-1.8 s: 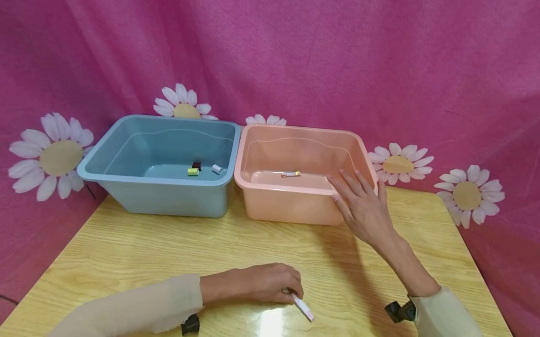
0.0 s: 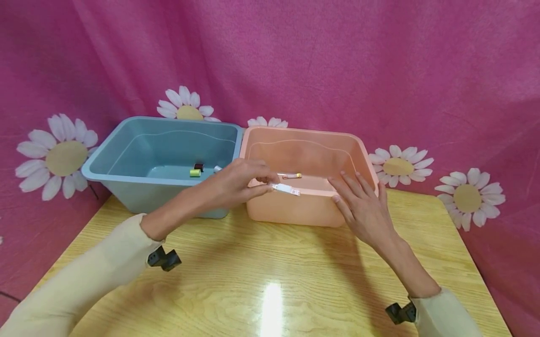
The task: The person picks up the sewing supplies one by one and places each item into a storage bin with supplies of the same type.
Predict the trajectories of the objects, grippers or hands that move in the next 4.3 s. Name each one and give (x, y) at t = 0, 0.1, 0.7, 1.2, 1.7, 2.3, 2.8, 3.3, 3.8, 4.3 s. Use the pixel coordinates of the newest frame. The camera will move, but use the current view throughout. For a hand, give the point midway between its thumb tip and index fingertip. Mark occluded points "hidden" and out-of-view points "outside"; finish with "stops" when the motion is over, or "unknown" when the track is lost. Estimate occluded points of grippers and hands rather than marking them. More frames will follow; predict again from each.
slim pink and white sewing supply packet: (285, 188) (286, 183) (295, 163) (298, 161) (300, 165) (299, 165) (299, 169) (295, 176) hidden hidden
left hand: (279, 187) (280, 182) (287, 166) (292, 161) (295, 165) (295, 167) (296, 169) (294, 170) (295, 169) (291, 167)

